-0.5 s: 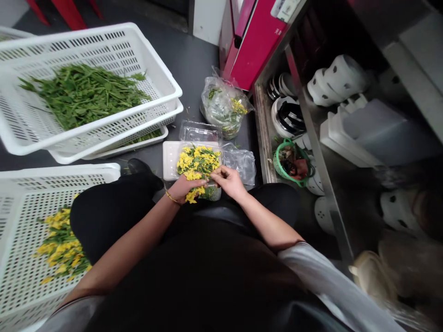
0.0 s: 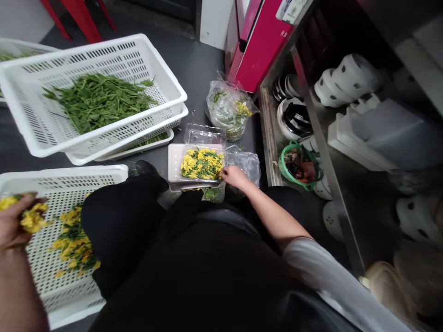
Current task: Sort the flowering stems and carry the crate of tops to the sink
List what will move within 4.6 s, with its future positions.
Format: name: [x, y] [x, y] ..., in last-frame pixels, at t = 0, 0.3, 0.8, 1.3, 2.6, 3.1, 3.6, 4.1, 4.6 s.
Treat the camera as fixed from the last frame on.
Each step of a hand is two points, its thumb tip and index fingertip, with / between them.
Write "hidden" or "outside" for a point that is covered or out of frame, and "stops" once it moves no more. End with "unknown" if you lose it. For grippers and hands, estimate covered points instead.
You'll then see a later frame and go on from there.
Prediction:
bunch of yellow flowering stems: [201, 190] [204, 190] [208, 191] [199, 184] [204, 192] [184, 176] [182, 172] [200, 184] [183, 176]
right hand: [222, 176]/[222, 176] [210, 174]/[211, 173] [213, 181]/[215, 182] [219, 186]/[220, 186] [219, 187]/[218, 186] [222, 187]/[218, 184] [213, 174]/[212, 174] [212, 185]/[213, 187] [206, 173]/[207, 173]

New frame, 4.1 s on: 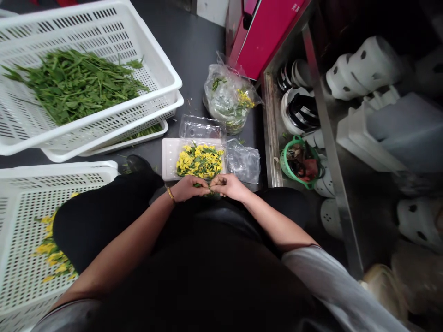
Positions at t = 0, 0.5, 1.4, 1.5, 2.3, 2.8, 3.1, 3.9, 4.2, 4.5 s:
bunch of yellow flowering stems: [198, 187] [178, 181] [176, 176] [177, 175] [199, 189] [171, 179] [175, 176] [193, 186] [189, 184] [177, 175]
left hand: [210, 193]/[208, 194] [191, 168]/[195, 175] [175, 161]/[187, 166] [179, 159]/[188, 163] [211, 180]/[209, 184] [177, 167]/[183, 171] [184, 160]/[185, 166] [210, 183]/[207, 184] [206, 179]/[205, 177] [181, 158]/[187, 164]
right hand: [211, 188]/[212, 190] [204, 171]/[204, 170] [201, 174]/[205, 173] [203, 176]/[205, 175] [212, 178]/[214, 178] [215, 195]/[217, 193] [207, 173]/[213, 174] [210, 176]/[213, 179] [208, 177]/[213, 183] [211, 178]/[219, 181]

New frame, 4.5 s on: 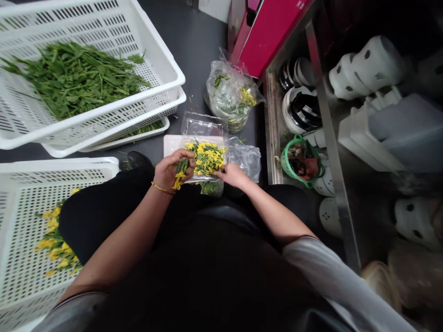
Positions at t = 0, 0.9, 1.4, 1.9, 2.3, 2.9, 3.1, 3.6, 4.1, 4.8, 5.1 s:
bunch of yellow flowering stems: [181, 172] [197, 182] [194, 180] [182, 171] [184, 174] [187, 176] [185, 174] [194, 176] [184, 174] [194, 177] [185, 175]
left hand: [185, 155]/[191, 160] [212, 173]/[204, 175] [203, 166]/[199, 170] [190, 155]/[191, 161] [189, 151]/[195, 167] [195, 168]/[196, 172] [189, 161]/[194, 164] [205, 166]/[200, 168] [196, 160]/[196, 159] [207, 165]/[202, 166] [194, 162]/[194, 163]
right hand: [213, 176]/[220, 179] [208, 179]/[212, 182] [214, 178]/[212, 177] [209, 172]/[210, 172] [210, 171]/[212, 171] [214, 168]/[214, 168] [208, 170]/[208, 167] [210, 172]/[210, 173] [207, 166]/[208, 166] [209, 164]/[213, 172] [211, 178]/[215, 178]

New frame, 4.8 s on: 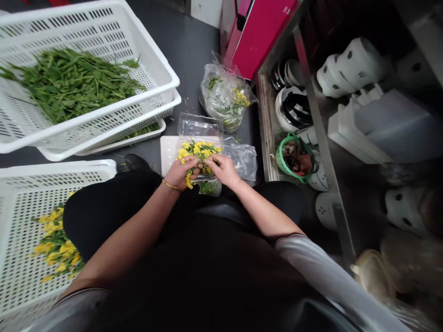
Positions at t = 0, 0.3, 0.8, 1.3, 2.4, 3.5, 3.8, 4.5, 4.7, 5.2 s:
bunch of yellow flowering stems: [190, 173] [181, 171] [184, 170] [193, 167] [189, 177] [184, 172] [184, 170] [193, 176] [196, 177] [201, 177]
left hand: [202, 161]/[198, 163] [189, 158]/[189, 160] [196, 159]/[195, 160] [204, 164]/[202, 165] [204, 166]/[203, 171] [192, 156]/[194, 159] [192, 159]/[194, 155] [204, 161]/[206, 162] [208, 170]/[208, 171] [211, 172]/[211, 175]
right hand: [204, 161]/[209, 168] [207, 174]/[210, 174] [209, 158]/[209, 160] [208, 160]/[206, 161] [222, 182]/[222, 183] [215, 157]/[212, 157] [215, 159]/[217, 155] [208, 173]/[211, 173] [210, 164]/[210, 164] [208, 161]/[212, 166]

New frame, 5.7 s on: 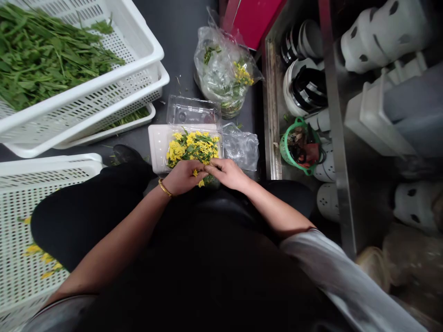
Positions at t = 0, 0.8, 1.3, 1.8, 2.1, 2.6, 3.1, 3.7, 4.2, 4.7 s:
bunch of yellow flowering stems: [198, 176] [153, 166] [162, 143] [171, 164] [193, 188] [201, 195] [173, 175] [187, 177] [194, 191] [196, 196]
left hand: [210, 176]/[207, 178] [151, 152]/[163, 156] [163, 135]/[170, 138] [180, 149]/[181, 152] [208, 178]/[203, 176] [211, 190]/[206, 190] [183, 163]/[185, 160] [198, 162]/[196, 166] [212, 188]/[203, 190] unknown
right hand: [206, 168]/[218, 175] [227, 190]/[226, 190] unknown

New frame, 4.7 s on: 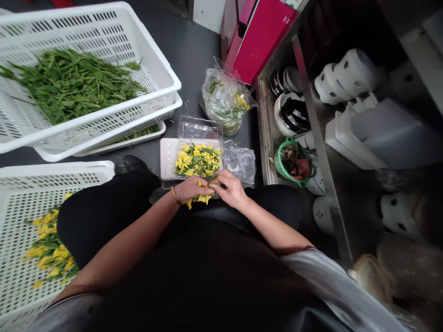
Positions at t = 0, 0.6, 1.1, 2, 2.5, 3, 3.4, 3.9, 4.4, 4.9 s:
bunch of yellow flowering stems: [202, 196] [204, 202] [201, 188] [204, 195] [204, 188] [201, 186] [196, 187] [197, 182] [209, 188] [185, 170]
right hand: [211, 185]/[211, 187] [222, 188]/[222, 190] [223, 161]/[223, 160] [213, 179]/[213, 183] [215, 156]/[215, 155] [214, 178]/[214, 179] [224, 193]/[223, 189] [216, 157]/[215, 159] [217, 192]/[219, 191] [225, 184]/[223, 184]

